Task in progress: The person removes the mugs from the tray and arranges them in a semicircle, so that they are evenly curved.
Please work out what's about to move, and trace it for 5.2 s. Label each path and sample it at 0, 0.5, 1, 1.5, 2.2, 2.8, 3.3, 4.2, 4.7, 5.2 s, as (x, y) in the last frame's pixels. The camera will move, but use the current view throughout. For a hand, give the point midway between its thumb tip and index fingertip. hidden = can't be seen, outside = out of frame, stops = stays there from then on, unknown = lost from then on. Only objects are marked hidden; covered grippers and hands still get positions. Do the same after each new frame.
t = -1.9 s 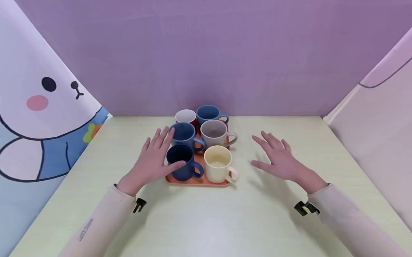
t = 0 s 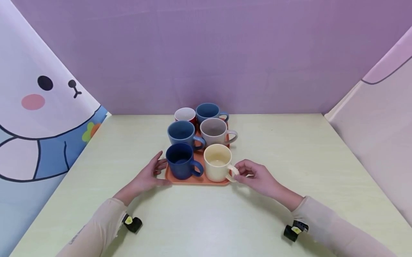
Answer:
cream mug: (218, 163) (217, 163) (218, 163) (217, 163) (219, 161) (227, 150) (239, 144) (257, 133) (265, 127) (272, 123)
right hand: (233, 175) (234, 175) (237, 171) (238, 168) (240, 163) (250, 153) (261, 145) (278, 135) (285, 129) (291, 126)

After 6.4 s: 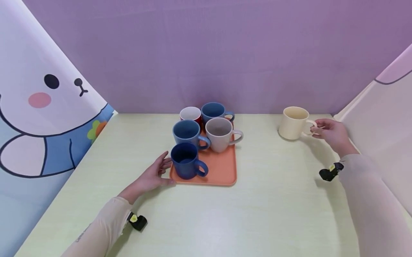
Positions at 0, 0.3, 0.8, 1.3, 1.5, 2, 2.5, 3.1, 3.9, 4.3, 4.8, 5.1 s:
right hand: (312, 127) (310, 128) (311, 125) (311, 127) (311, 126) (313, 122) (311, 119) (289, 121) (257, 138) (247, 139) (237, 135) (234, 133)

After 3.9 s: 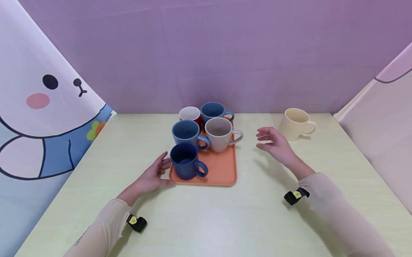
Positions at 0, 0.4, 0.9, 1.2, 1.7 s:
right hand: (257, 138) (247, 138) (237, 135) (234, 133) (233, 133)

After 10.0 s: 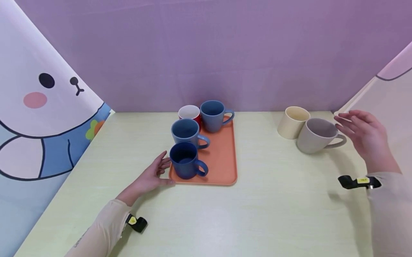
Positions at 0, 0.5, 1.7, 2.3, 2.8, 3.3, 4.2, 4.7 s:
right hand: (351, 115) (322, 107) (256, 116) (242, 115) (234, 112) (229, 112) (229, 117) (232, 116)

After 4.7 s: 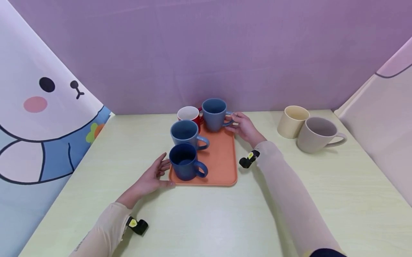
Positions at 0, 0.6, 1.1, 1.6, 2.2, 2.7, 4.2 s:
slate blue mug: (214, 115) (221, 112) (228, 114) (234, 121) (246, 131) (259, 138) (303, 158)
right hand: (231, 116) (239, 113) (248, 116) (256, 122) (269, 134) (283, 143) (328, 162)

